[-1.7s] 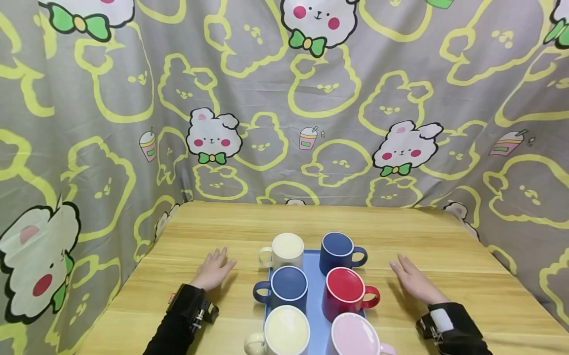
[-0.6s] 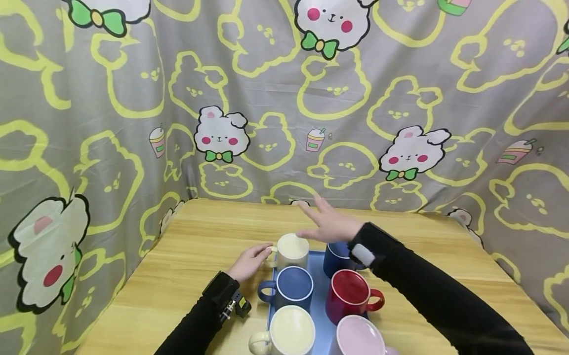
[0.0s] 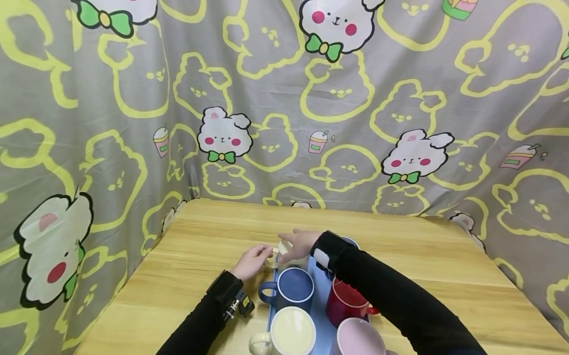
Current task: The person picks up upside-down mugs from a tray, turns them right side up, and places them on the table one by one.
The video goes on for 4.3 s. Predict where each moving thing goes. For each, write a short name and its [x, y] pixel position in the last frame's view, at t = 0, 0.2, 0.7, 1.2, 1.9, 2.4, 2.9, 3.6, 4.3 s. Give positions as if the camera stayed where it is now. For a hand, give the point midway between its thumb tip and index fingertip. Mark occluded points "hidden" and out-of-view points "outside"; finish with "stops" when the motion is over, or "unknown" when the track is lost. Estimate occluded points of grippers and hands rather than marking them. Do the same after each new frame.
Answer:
cream mug: [290, 252] [290, 254] [290, 251] [284, 230] [265, 221] [269, 221] [254, 220] [241, 223] [239, 221]
left hand: [279, 250] [279, 251] [275, 255] [275, 238] [251, 237] [257, 228] [254, 225] [244, 227] [239, 227]
right hand: [284, 248] [285, 251] [286, 253] [279, 238] [279, 250] [284, 218] [266, 217] [276, 218] [408, 246]

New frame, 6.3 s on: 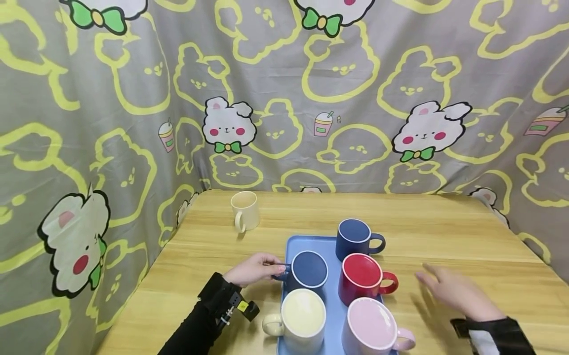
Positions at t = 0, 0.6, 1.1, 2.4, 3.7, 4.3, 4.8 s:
dark blue mug: [308, 273] [309, 242] [310, 240] [305, 231] [277, 213] stops
left hand: [290, 272] [296, 252] [298, 256] [291, 239] [279, 223] [279, 219] [280, 218]
right hand: [422, 260] [330, 216] [314, 226] [312, 222] [412, 269] [410, 276] [409, 276]

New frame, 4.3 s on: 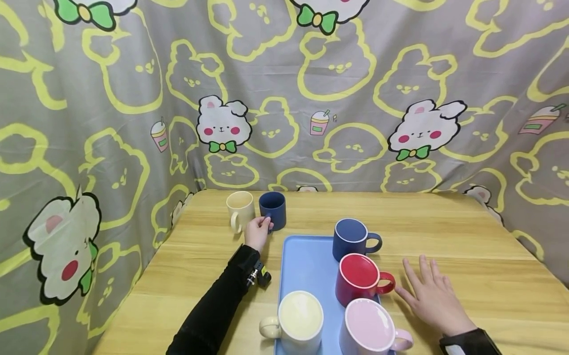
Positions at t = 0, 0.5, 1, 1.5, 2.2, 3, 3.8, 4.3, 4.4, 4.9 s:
cream mug: [300, 321] [300, 321] [300, 321] [300, 321] [302, 318] [311, 302] [311, 305] [312, 293] [312, 284] [306, 239]
left hand: [275, 219] [276, 218] [275, 225] [311, 307] [317, 314] [323, 305] [311, 281] [301, 274] [296, 267] [290, 238]
right hand: [406, 275] [406, 276] [413, 269] [414, 257] [335, 293] [316, 297] [323, 306] [320, 301] [321, 293] [322, 235]

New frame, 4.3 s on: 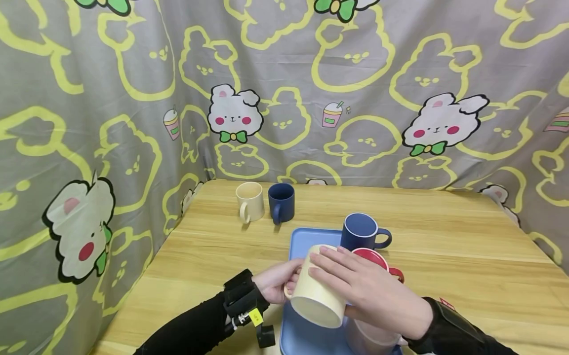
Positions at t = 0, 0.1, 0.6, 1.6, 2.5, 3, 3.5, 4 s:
cream mug: [321, 287] [322, 278] [317, 233] [320, 207] [313, 204] stops
left hand: [310, 268] [306, 260] [301, 232] [328, 220] [324, 213] [325, 213] [333, 210] [374, 223]
right hand: [330, 295] [331, 287] [334, 229] [375, 208] [427, 281] [427, 294] [428, 291] [430, 287]

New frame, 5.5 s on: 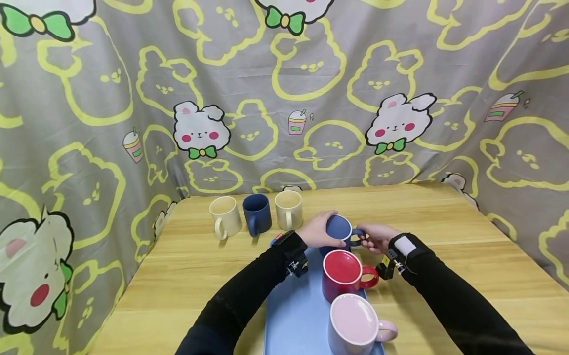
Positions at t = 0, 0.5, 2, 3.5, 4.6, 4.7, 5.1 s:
dark blue mug: [336, 234] [335, 219] [333, 213] [327, 212] [321, 212] stops
left hand: [348, 227] [348, 224] [335, 212] [256, 271] [237, 278] [236, 277] unknown
right hand: [366, 235] [357, 222] [357, 216] [337, 221] [328, 223] stops

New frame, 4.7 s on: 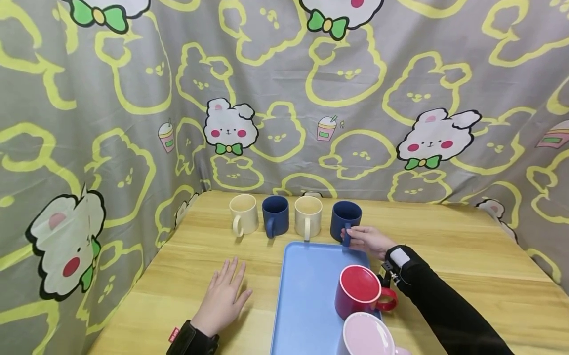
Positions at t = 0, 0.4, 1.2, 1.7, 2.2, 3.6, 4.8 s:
red mug: [358, 292] [358, 292] [358, 292] [358, 292] [361, 291] [362, 251] [375, 234]
right hand: [350, 233] [351, 231] [405, 293] [399, 300] [396, 297] [399, 265] [403, 255]

